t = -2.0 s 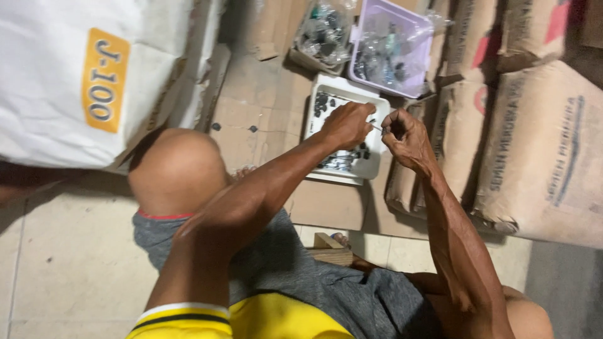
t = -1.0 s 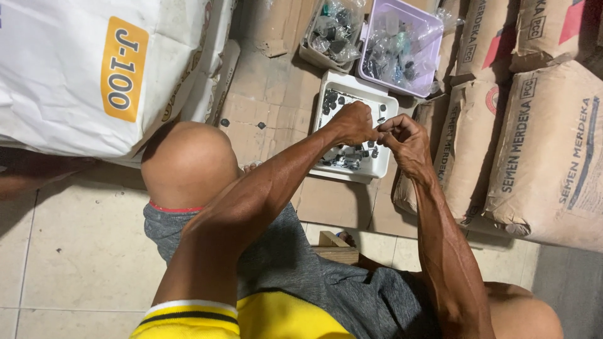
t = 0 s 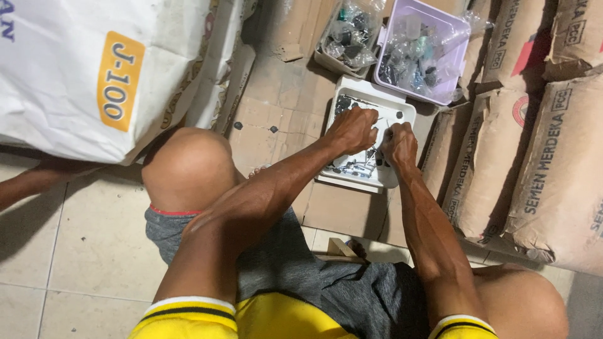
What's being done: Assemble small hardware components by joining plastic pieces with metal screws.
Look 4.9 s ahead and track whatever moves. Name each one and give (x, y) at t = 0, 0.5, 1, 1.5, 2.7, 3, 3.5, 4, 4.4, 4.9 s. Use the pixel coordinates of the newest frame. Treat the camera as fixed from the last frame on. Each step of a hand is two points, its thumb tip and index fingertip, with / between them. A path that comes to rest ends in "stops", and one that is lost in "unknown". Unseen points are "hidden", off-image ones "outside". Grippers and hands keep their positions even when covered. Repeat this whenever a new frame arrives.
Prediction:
metal screw with black plastic cap: (387, 135) (394, 128) (397, 132) (398, 129) hidden hidden hidden hidden hidden hidden
metal screw with black plastic cap: hidden hidden hidden hidden (384, 115) (396, 110) (404, 122) (404, 125) (399, 129) hidden
left hand: (374, 130)/(368, 132) (373, 128)/(374, 128) (391, 133)/(394, 134) (384, 134)/(391, 126) (370, 109)/(378, 104) (383, 113)/(389, 114) (390, 118)/(394, 121) (395, 123)/(396, 124) (397, 134)/(396, 128) (390, 98)/(384, 103)
right hand: (389, 134)/(390, 134) (400, 134)/(401, 118) (396, 136)/(400, 129) (407, 129)/(407, 124) (384, 119)/(383, 109) (403, 112)/(406, 103) (410, 123)/(409, 116) (410, 127)/(412, 121) (410, 124)/(408, 122) (389, 145)/(387, 147)

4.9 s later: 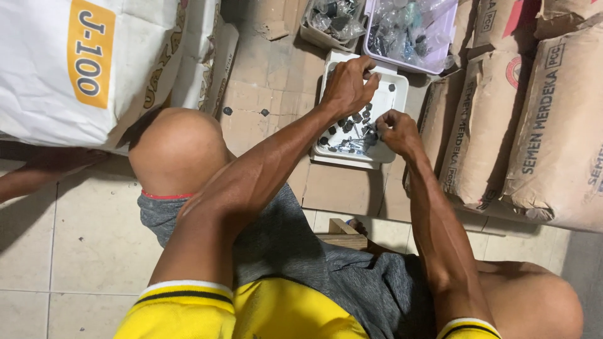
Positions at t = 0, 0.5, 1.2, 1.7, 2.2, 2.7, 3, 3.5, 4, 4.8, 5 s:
metal screw with black plastic cap: hidden hidden (391, 91) (391, 106) (385, 103) hidden hidden hidden hidden hidden hidden
metal screw with black plastic cap: hidden hidden hidden hidden hidden hidden (378, 119) (372, 105) (383, 98) (378, 102) (374, 105)
left hand: (376, 75)/(370, 79) (373, 82)/(376, 77) (372, 93)/(373, 97) (380, 103)/(378, 108) (382, 107)/(389, 96) (365, 101)/(366, 92) (363, 97)/(363, 97) (363, 101)/(364, 93) (367, 101)/(364, 104) (376, 109)/(377, 100) (372, 112)/(369, 104)
right hand: (379, 124)/(377, 126) (348, 111)/(360, 96) (396, 93)/(395, 82) (391, 109)/(392, 101) (386, 102)/(389, 95) (384, 123)/(380, 122) (375, 125)/(374, 114) (374, 112)/(375, 102) (390, 99)/(392, 91) (379, 103)/(382, 101) (379, 101)/(382, 101)

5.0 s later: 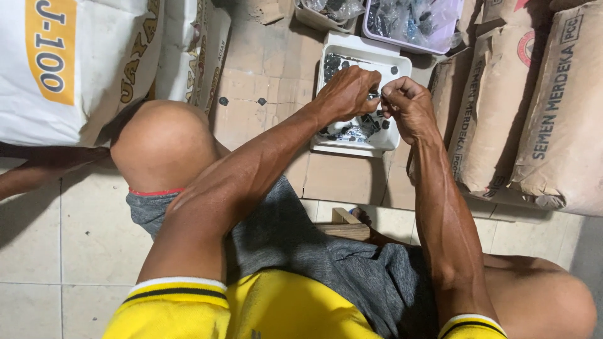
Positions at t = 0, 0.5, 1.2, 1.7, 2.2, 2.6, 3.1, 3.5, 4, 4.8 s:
bunch of capped screws: hidden hidden hidden (386, 85) (413, 81) (418, 48) hidden hidden hidden hidden
left hand: (374, 103)/(371, 94) (356, 78)/(354, 78) (366, 94)/(366, 90) (398, 90)/(399, 87) (415, 76)/(413, 80) (411, 51)/(418, 52) (400, 56)/(397, 69) (393, 112)/(390, 96) (369, 98)/(379, 85) (385, 79)/(394, 74)
right hand: (382, 91)/(384, 91) (359, 118)/(357, 119) (372, 108)/(366, 108) (400, 90)/(400, 89) (440, 69)/(433, 68) (443, 52)/(422, 46) (419, 99)/(403, 65) (388, 105)/(396, 112) (380, 125)/(380, 126) (396, 112)/(397, 112)

